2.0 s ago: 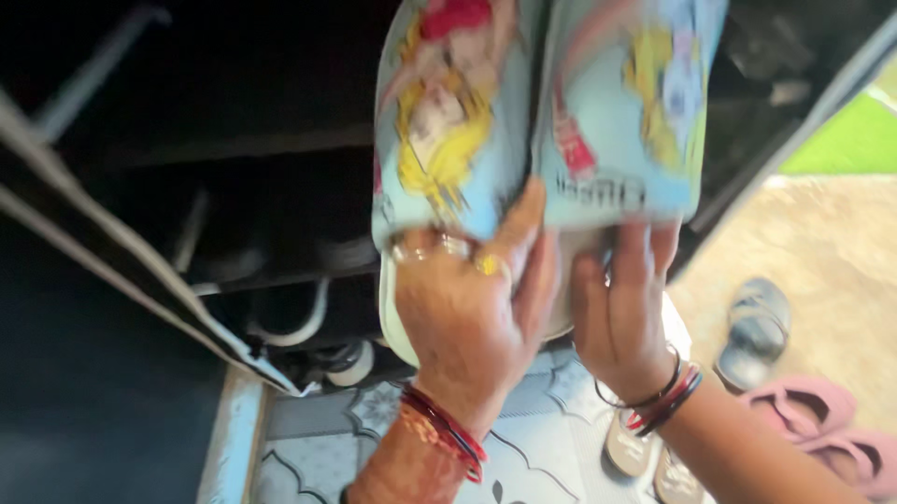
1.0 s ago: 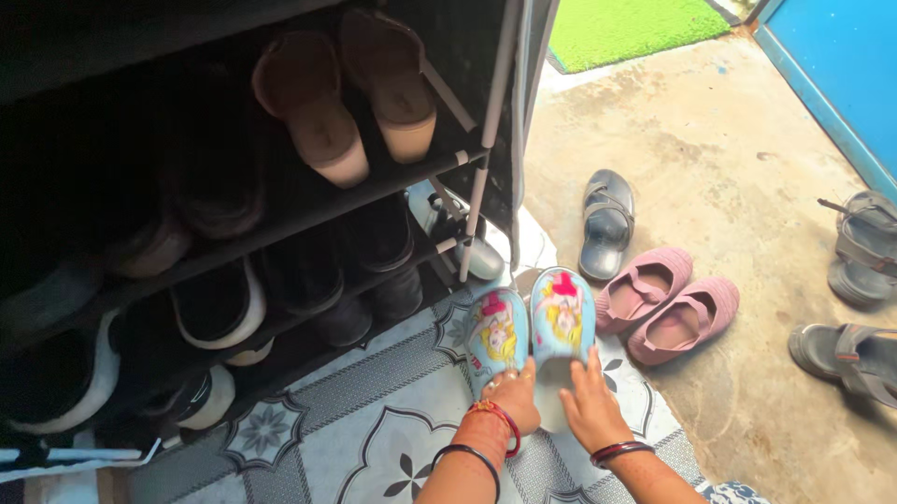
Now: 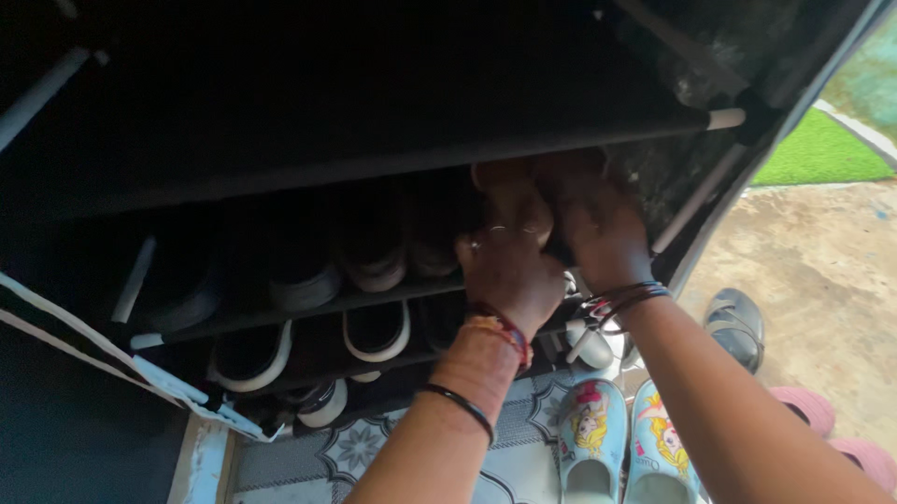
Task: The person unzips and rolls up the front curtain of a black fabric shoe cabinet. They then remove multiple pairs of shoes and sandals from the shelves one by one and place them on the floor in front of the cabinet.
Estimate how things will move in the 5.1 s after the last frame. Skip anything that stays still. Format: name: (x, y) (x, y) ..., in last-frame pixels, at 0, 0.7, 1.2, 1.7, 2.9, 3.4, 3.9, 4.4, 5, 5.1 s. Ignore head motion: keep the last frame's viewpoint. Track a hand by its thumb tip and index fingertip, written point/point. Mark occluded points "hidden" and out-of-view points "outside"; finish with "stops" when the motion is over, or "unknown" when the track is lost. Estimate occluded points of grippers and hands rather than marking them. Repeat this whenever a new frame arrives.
pale pink slide sandal: (512, 196) (555, 264) (669, 399) outside outside stops
pale pink slide sandal: (575, 179) (632, 262) (737, 411) outside hidden hidden hidden hidden hidden hidden
brown slip-on shoe: (371, 245) (371, 245) (371, 245) (371, 245) (371, 245) (371, 245) (371, 245) (371, 245) (341, 214) (338, 203)
brown slip-on shoe: (435, 238) (435, 238) (435, 238) hidden hidden hidden (419, 205) (437, 225) (423, 225) (429, 227)
left hand: (554, 258)/(533, 225) (604, 369)/(590, 322) outside/(693, 482) outside (365, 279)/(308, 220) (346, 266)/(314, 221) (260, 208)/(208, 191) (314, 226)/(276, 203) (391, 249)/(339, 196) (391, 247)/(350, 199)
right hand: (558, 211)/(564, 179) (618, 359)/(635, 312) outside/(722, 479) outside (384, 275)/(399, 209) (364, 226)/(421, 169) (414, 192)/(458, 184) (460, 202)/(472, 193) (448, 196)/(456, 172) (453, 198)/(464, 173)

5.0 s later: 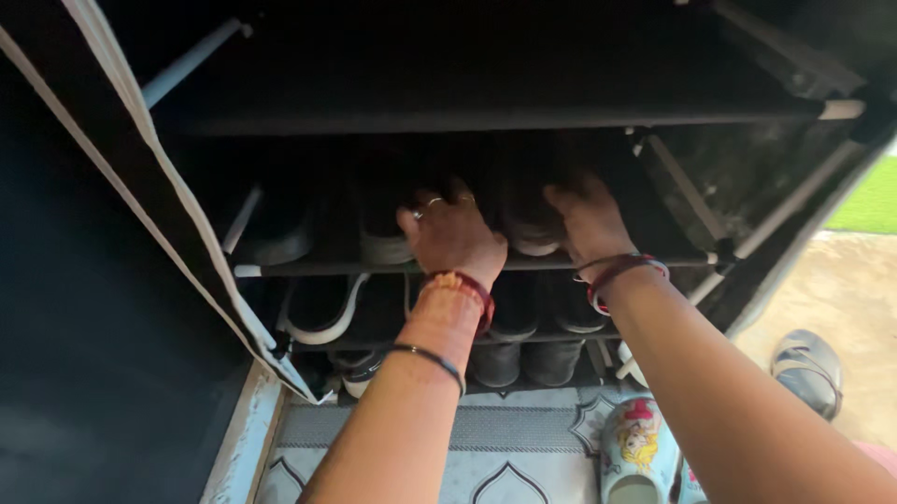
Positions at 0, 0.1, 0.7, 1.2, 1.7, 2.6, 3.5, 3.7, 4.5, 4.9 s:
brown slip-on shoe: (455, 189) (456, 177) (606, 256) outside outside outside outside stops
brown slip-on shoe: (535, 203) (542, 203) (724, 278) outside outside outside outside stops
left hand: (495, 226)/(453, 173) (496, 224)/(463, 176) (638, 341)/(612, 276) outside outside outside outside outside outside outside/(748, 455)
right hand: (554, 182)/(561, 162) (560, 184)/(568, 163) (709, 310)/(719, 253) outside outside outside outside outside outside outside

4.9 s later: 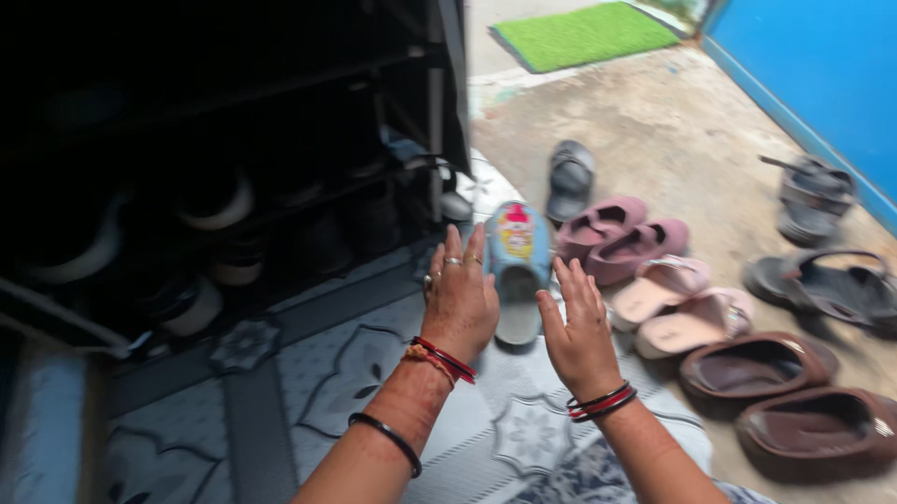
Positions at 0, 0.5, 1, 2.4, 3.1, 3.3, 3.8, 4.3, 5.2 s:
black slide sandal: outside outside outside outside (520, 262) (535, 303) (539, 311) (533, 273) (533, 273)
black slide sandal: (63, 77) (63, 77) (63, 77) (156, 6) (604, 275) (605, 313) (597, 324) (590, 309) (590, 309)
left hand: (490, 282)/(478, 225) (214, 211)/(142, 160) (169, 204)/(92, 163) (112, 139)/(34, 109) (539, 335)/(519, 304) (553, 377)/(545, 353) (536, 386)/(533, 348) (373, 249)/(347, 198) (250, 205)/(213, 169)
right hand: (542, 298)/(559, 260) (267, 220)/(279, 158) (156, 176)/(142, 106) (190, 131)/(215, 75) (574, 349)/(609, 319) (573, 378)/(605, 347) (568, 390)/(595, 355) (472, 278)/(481, 238) (316, 152)/(323, 113)

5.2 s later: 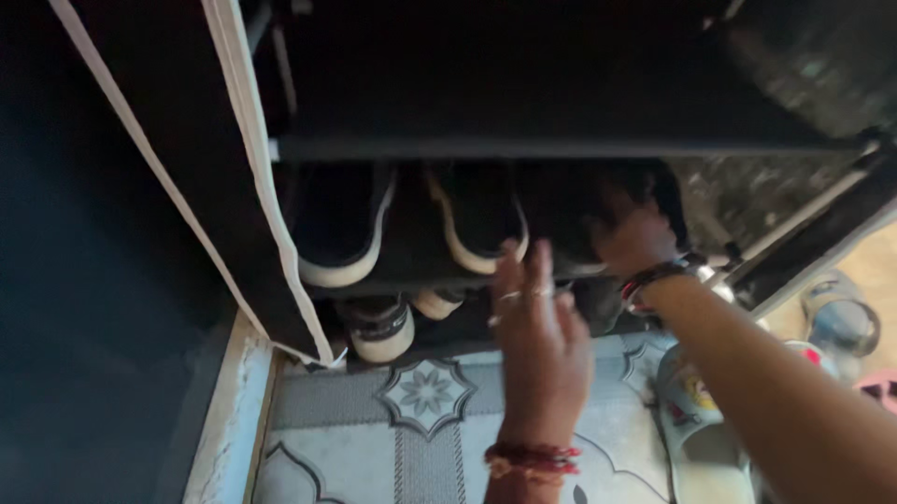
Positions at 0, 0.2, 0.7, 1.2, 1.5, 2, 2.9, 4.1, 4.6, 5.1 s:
pair of black strappy sandals: (603, 210) (611, 187) (611, 209) (708, 309) (823, 402) outside (868, 481) stops
black sandal with white sole: (336, 224) (336, 224) (336, 224) (336, 224) (336, 224) (336, 224) (336, 224) (412, 211) (433, 246) (683, 397)
black sandal with white sole: (479, 213) (479, 213) (479, 213) (479, 213) (479, 213) (479, 213) (479, 213) (536, 225) (566, 260) (774, 411)
left hand: (563, 294)/(536, 236) (585, 283)/(566, 222) (596, 292)/(561, 233) (734, 361)/(669, 298) outside/(839, 417) outside (607, 313)/(570, 238) (480, 256)/(443, 258) (460, 306)/(384, 285) (654, 494)/(570, 428)
right hand: (585, 218)/(605, 175) (582, 200)/(591, 172) (622, 188)/(615, 165) (727, 405)/(753, 369) outside/(888, 469) outside (653, 383)/(681, 325) (523, 293)/(561, 250) (587, 322)/(613, 274) outside/(787, 472)

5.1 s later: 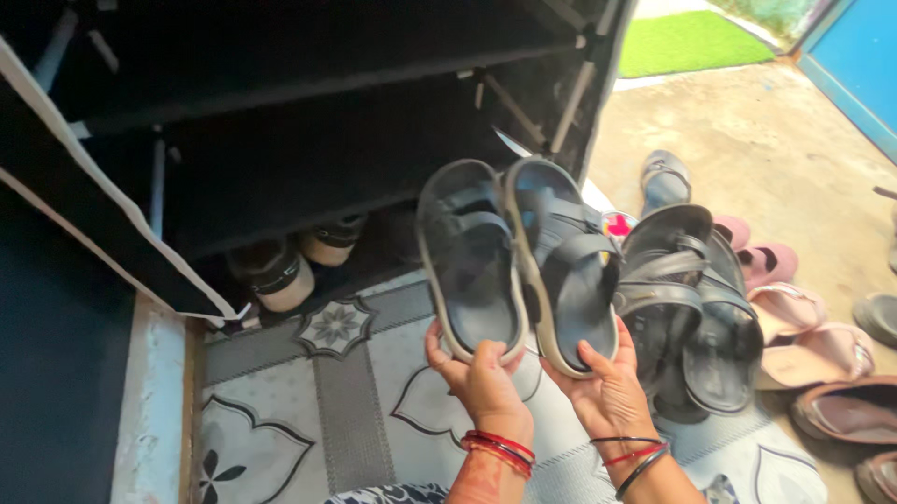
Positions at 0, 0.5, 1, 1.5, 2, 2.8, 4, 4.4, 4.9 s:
black sandal with white sole: (469, 259) (507, 340) (453, 298) stops
black sandal with white sole: (563, 263) (570, 331) (600, 312) stops
black lace-up boot: (415, 236) (415, 236) (415, 236) (415, 236) (401, 242) (414, 270) (575, 301) (896, 298) outside
black lace-up boot: (473, 218) (473, 218) (473, 218) (463, 213) (461, 229) (484, 261) (672, 309) outside outside
left hand: (496, 347)/(439, 324) (509, 392)/(464, 376) (511, 307)/(496, 278) (459, 250)/(435, 235) (429, 248)/(400, 263) (419, 275)/(397, 290) (614, 362)/(536, 317) outside/(756, 325) outside
right hand: (580, 345)/(605, 313) (578, 399)/(613, 378) (514, 344)/(520, 290) (436, 245)/(429, 199) (441, 232)/(439, 211) (491, 250)/(511, 221) (740, 305)/(734, 261) outside outside

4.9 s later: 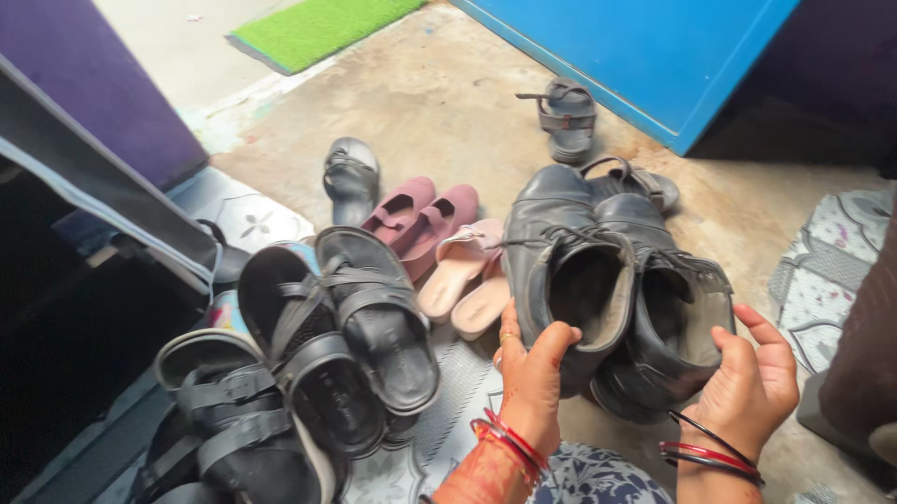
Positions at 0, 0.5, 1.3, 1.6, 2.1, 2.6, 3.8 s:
brown slip-on shoe: (542, 311) (542, 311) (544, 297) (550, 295) (553, 294) (528, 235) (424, 280)
brown slip-on shoe: (628, 337) (628, 337) (628, 337) (628, 337) (628, 337) (602, 219) (465, 289)
black lace-up boot: (568, 273) (641, 272) (633, 280) (662, 285) (685, 303) (649, 298) (517, 367)
black lace-up boot: (662, 301) (707, 319) (733, 278) (733, 278) (733, 278) (733, 278) hidden
left hand: (573, 324)/(523, 285) (639, 300)/(594, 275) (575, 353)/(552, 313) (585, 336)/(571, 293) (587, 306)/(574, 294) (551, 240)/(540, 230) (70, 391)/(19, 353)
right hand: (725, 334)/(745, 309) (751, 353)/(782, 339) (666, 293)/(733, 297) (699, 314)/(719, 294) (731, 349)/(753, 317) (687, 320)/(716, 294) (241, 294)/(223, 278)

